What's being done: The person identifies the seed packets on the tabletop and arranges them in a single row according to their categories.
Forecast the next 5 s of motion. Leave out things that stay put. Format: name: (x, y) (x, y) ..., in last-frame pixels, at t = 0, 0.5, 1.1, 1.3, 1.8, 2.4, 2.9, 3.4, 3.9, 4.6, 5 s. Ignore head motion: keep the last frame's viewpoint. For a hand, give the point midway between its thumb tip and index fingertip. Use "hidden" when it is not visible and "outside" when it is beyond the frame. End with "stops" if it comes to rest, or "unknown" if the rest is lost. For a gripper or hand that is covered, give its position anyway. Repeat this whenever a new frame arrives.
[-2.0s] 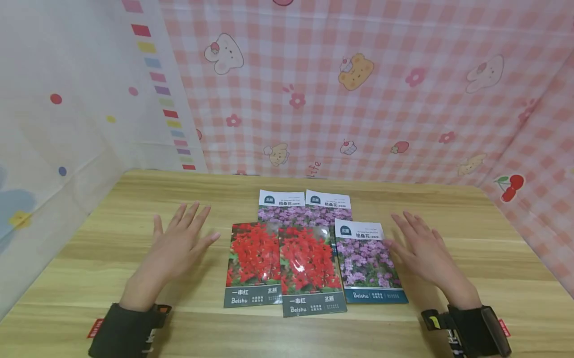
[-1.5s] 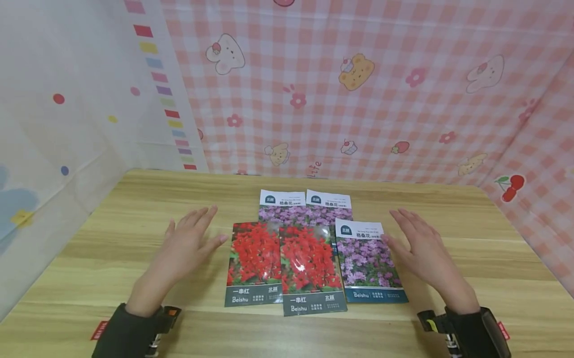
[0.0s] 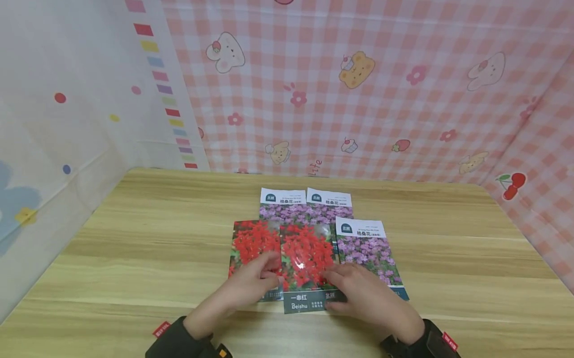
red flower seed packet: (311, 266) (311, 266) (311, 270) (309, 270) (308, 269) (311, 249) (313, 244) (313, 235) (300, 229) (226, 194) (203, 199)
left hand: (282, 261) (284, 262) (288, 268) (290, 269) (286, 270) (281, 254) (282, 250) (279, 244) (265, 240) (197, 211) (177, 213)
right hand: (320, 287) (323, 290) (322, 292) (319, 294) (317, 288) (337, 248) (339, 253) (338, 252) (333, 251) (322, 237) (298, 230)

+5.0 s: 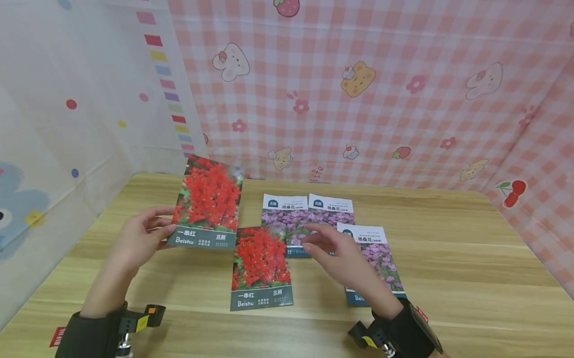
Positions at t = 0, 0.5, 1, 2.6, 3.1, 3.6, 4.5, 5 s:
red flower seed packet: (207, 203) (193, 213) (185, 222) (176, 231) hidden hidden (167, 236) (167, 236)
left hand: (181, 216) (169, 224) (160, 232) (147, 246) unknown
right hand: (300, 234) (270, 235) (241, 243) (232, 264) (233, 268) (232, 284) (249, 273) (266, 257)

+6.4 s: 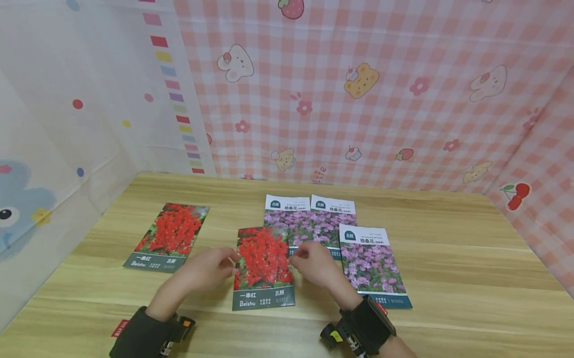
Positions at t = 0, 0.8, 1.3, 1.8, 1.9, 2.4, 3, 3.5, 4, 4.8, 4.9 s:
red flower seed packet: (263, 266) (260, 265) (258, 265) (258, 264) (259, 264) (264, 242) (268, 226) (245, 214) (224, 224) (218, 243) (218, 243)
left hand: (241, 264) (240, 273) (241, 276) (244, 274) (245, 272) (235, 250) (237, 240) (217, 228) (200, 232) (191, 249) (192, 250)
right hand: (289, 257) (286, 255) (283, 259) (282, 260) (282, 259) (290, 243) (293, 235) (287, 234) (264, 250) (253, 266) (253, 267)

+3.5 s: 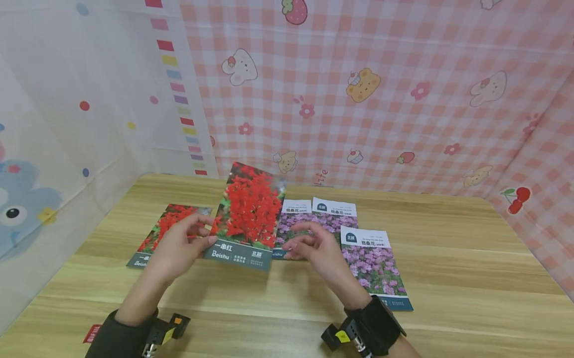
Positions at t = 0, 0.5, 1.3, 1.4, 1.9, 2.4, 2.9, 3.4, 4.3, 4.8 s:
red flower seed packet: (248, 215) (227, 224) (220, 243) (220, 244) (225, 246) stops
left hand: (220, 228) (203, 233) (194, 249) (194, 250) (202, 252) (236, 273) (235, 271) (236, 270) (249, 258) (263, 264)
right hand: (289, 235) (267, 251) (255, 267) (255, 267) (256, 267) (252, 279) (249, 291) (250, 290) (267, 262) (296, 234)

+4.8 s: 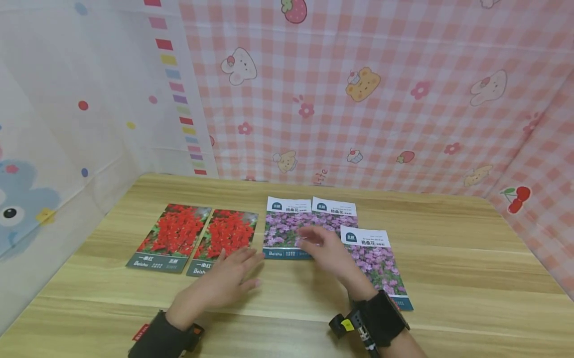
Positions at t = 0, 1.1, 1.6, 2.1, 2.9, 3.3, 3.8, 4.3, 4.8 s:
purple flower seed packet: (289, 228) (289, 227) (288, 227) (288, 227) (289, 227) (289, 227) (291, 218) (275, 212) (272, 220)
left hand: (263, 264) (266, 281) (265, 277) (271, 271) (272, 273) (272, 269) (260, 240) (247, 221) (245, 223)
right hand: (296, 234) (313, 238) (312, 240) (311, 241) (309, 246) (311, 247) (312, 242) (306, 240) (302, 245)

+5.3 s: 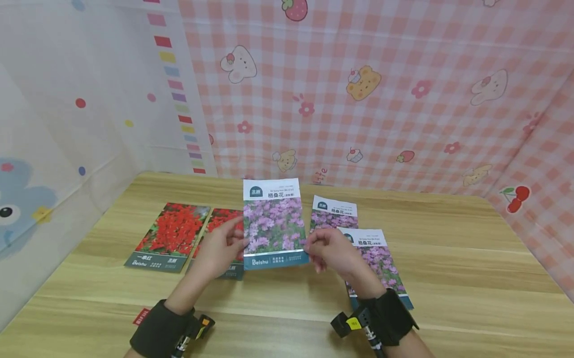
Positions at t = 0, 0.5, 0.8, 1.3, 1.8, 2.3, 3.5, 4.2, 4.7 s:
purple flower seed packet: (274, 223) (279, 237) (278, 242) stops
purple flower seed packet: (334, 226) (334, 226) (334, 226) (334, 226) (334, 226) (334, 226) (333, 227) (345, 228) (362, 228)
purple flower seed packet: (371, 266) (371, 266) (371, 266) (371, 266) (371, 266) (371, 266) (371, 266) (381, 271) (398, 271)
left hand: (247, 226) (254, 251) (253, 266) (254, 273) (255, 273) (259, 271) (313, 275) (328, 273) (337, 285)
right hand: (302, 246) (300, 254) (298, 259) (299, 267) (301, 267) (311, 249) (316, 246) (329, 247) (343, 244)

